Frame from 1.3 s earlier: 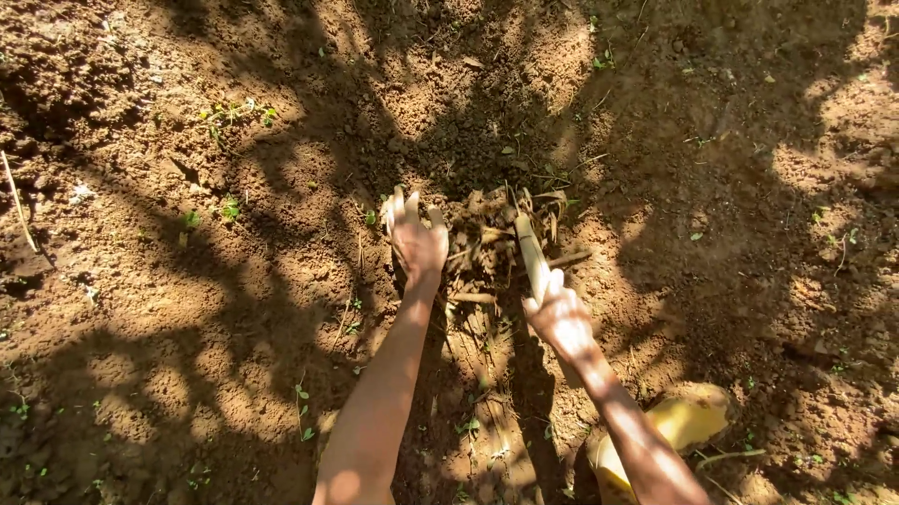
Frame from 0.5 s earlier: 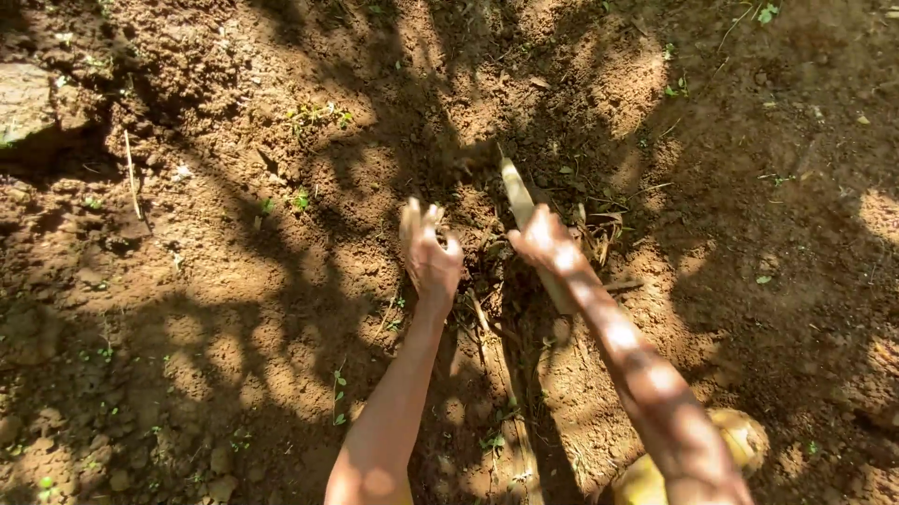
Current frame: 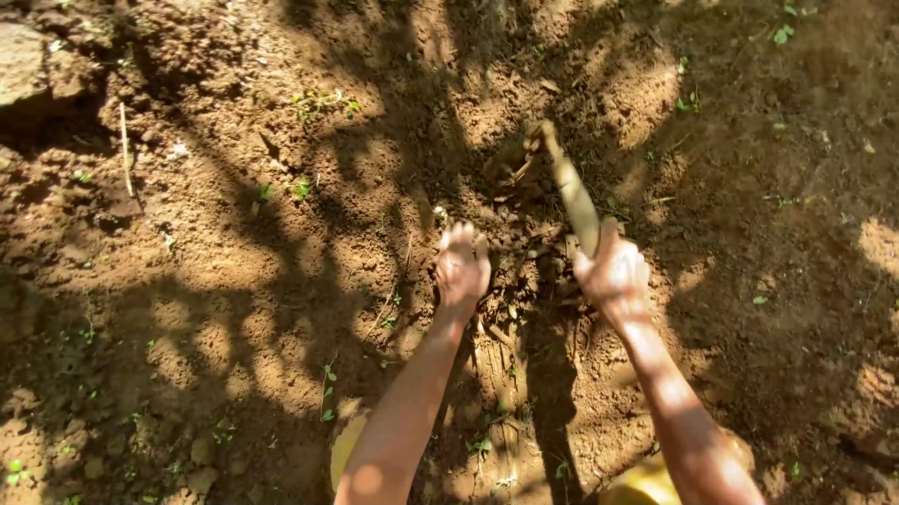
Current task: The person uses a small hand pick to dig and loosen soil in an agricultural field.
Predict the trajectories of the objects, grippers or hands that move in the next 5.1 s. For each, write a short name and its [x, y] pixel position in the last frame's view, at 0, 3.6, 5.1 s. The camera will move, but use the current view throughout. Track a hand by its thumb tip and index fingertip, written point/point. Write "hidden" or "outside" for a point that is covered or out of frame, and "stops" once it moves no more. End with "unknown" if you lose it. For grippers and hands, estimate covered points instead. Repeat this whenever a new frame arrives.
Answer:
small hand pick with wooden handle: [573, 194] [594, 281] [616, 270]
left hand: [487, 239]/[479, 224] [486, 343]/[466, 334] [556, 352]/[526, 316]
right hand: [574, 245]/[594, 235] [594, 272]/[618, 275] [631, 275]/[627, 281]

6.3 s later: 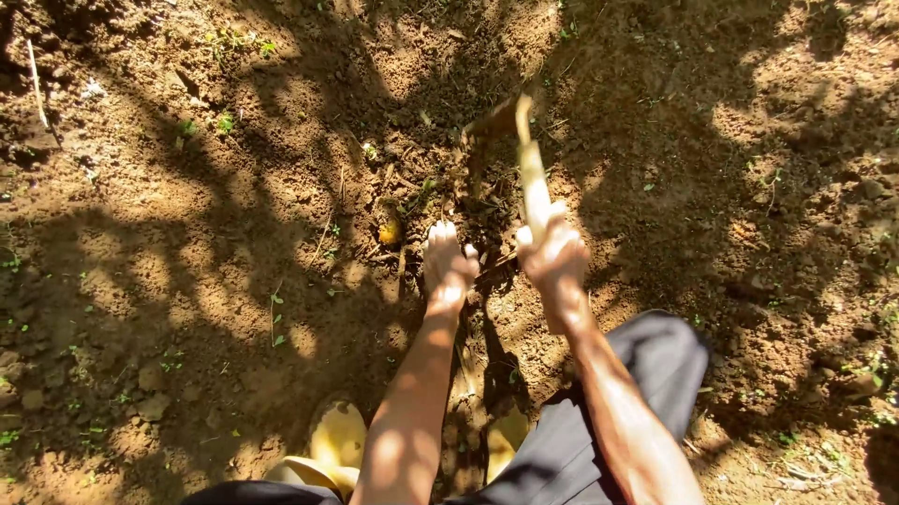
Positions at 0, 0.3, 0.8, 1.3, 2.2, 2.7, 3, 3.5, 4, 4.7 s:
small hand pick with wooden handle: [534, 175] [540, 102] [516, 162] [514, 236] [525, 181] [519, 243] [518, 257] [575, 208] [528, 252] [517, 271]
left hand: [473, 247]/[459, 241] [477, 258]/[461, 248] [452, 246]/[446, 232] [471, 220]/[473, 216] [454, 243]/[451, 243] [462, 219]/[456, 208] [481, 221]/[470, 201] [468, 240]/[459, 215] [477, 237]/[461, 227] [479, 228]/[463, 223]
right hand: [525, 234]/[547, 222] [522, 129]/[539, 131] [510, 147]/[532, 149] [513, 216]/[535, 217] [517, 209]/[529, 199] [517, 269]/[521, 268] [519, 293]/[526, 291] [548, 244]/[567, 242] [507, 275]/[513, 280] [490, 313]/[487, 302]

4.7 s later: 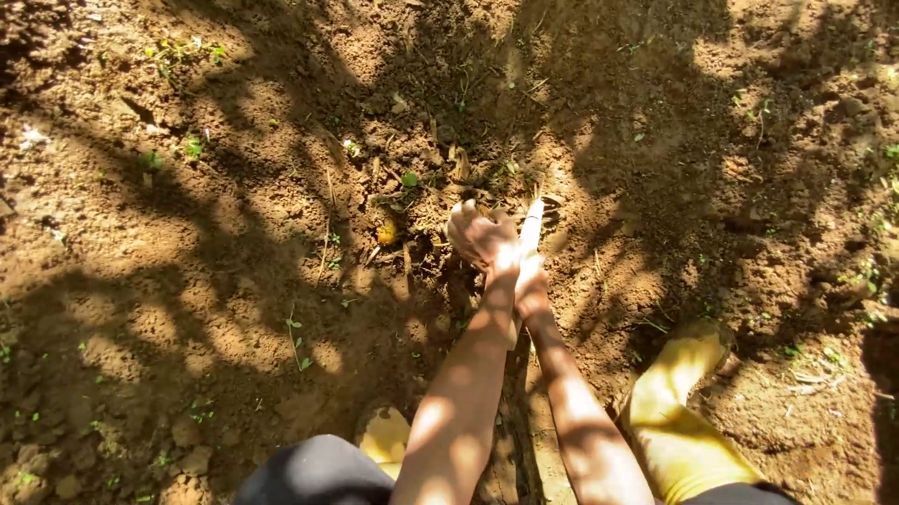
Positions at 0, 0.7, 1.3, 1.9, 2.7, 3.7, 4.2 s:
small hand pick with wooden handle: [530, 238] [595, 195] [516, 129] [543, 131] [484, 170] [505, 172] [492, 165]
left hand: [493, 205]/[474, 202] [503, 210]/[502, 187] [465, 231]/[440, 229] [475, 244]/[443, 249] [447, 238]/[416, 234] [506, 247]/[464, 270] [487, 274]/[463, 276]
right hand: [511, 286]/[504, 275] [576, 232]/[583, 220] [506, 155]/[520, 138] [545, 204]/[555, 182] [511, 175]/[506, 161] [537, 192]/[544, 181] [502, 191]/[518, 183]

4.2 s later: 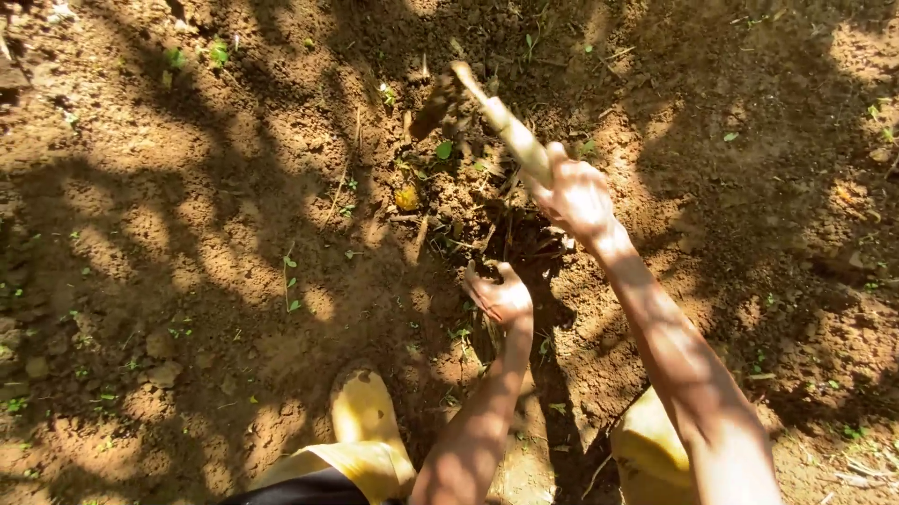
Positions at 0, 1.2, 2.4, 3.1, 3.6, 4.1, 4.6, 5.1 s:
small hand pick with wooden handle: [520, 143] [488, 107] [533, 71] [528, 206] [559, 85] [536, 132] [537, 175] [542, 92]
left hand: [498, 265]/[471, 261] [520, 288]/[524, 278] [482, 193]/[470, 180] [461, 162]/[454, 147] [494, 199]/[485, 198] [491, 197]/[483, 198] [456, 179]/[434, 158] [458, 186]/[442, 171]
right hand: [524, 176]/[546, 169] [489, 122]/[486, 125] [517, 86]/[525, 90] [571, 186]/[581, 156] [572, 119]/[568, 114] [515, 148]/[538, 156] [558, 211]/[569, 200] [527, 122]/[531, 107]

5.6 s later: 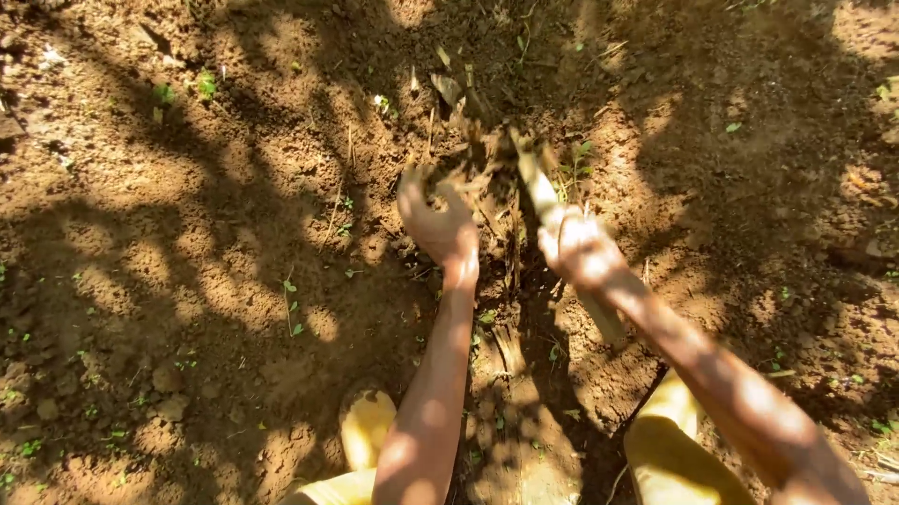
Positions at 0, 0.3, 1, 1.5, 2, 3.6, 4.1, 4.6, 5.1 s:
small hand pick with wooden handle: [542, 196] [534, 247] [529, 104] [532, 143] [468, 122] [565, 162] [612, 165] [566, 239] [587, 264]
left hand: [437, 180]/[422, 161] [382, 152]/[362, 132] [407, 184]/[389, 169] [400, 150]/[383, 131] [432, 203]/[430, 196] [465, 210]/[441, 191] [536, 152]/[535, 153] [534, 159]/[535, 155] [527, 151]/[523, 138]
right hand: [564, 225]/[559, 214] [567, 292]/[560, 270] [525, 181]/[536, 156] [541, 198]/[548, 175] [454, 139]/[463, 151] [553, 208]/[560, 199] [600, 205]/[605, 201] [565, 277]/[558, 264] [571, 292]/[563, 292]

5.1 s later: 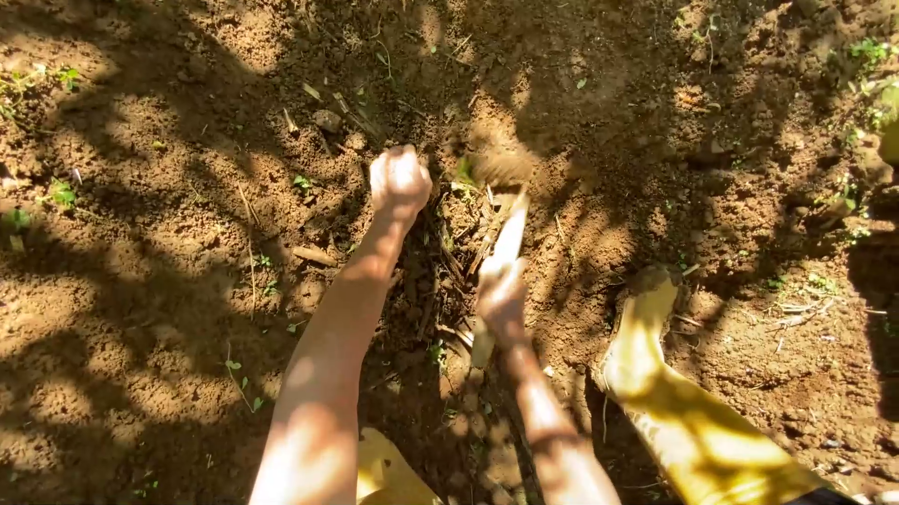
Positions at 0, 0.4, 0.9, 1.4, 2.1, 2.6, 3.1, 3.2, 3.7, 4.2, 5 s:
small hand pick with wooden handle: [507, 241] [493, 286] [497, 225] [388, 131] [390, 186] [403, 200] [445, 256] [451, 266] [444, 264] [462, 291] [457, 176]
left hand: [420, 160]/[412, 150] [399, 167]/[405, 162] [407, 181]/[398, 181] [430, 223]/[418, 217] [339, 219]/[331, 207] [345, 196]/[331, 193] [391, 248]/[368, 238] [398, 266]/[376, 252] [437, 316]/[404, 310] [423, 348]/[394, 335] [459, 329]/[441, 316]
right hand: [503, 271]/[497, 274] [478, 314]/[483, 316] [492, 259]/[496, 266] [422, 111]/[385, 114] [399, 167]/[404, 151] [429, 190]/[410, 193] [458, 258]/[475, 259] [469, 276]/[481, 271] [454, 290]/[467, 271] [488, 307]/[500, 288] [473, 196]/[479, 176]

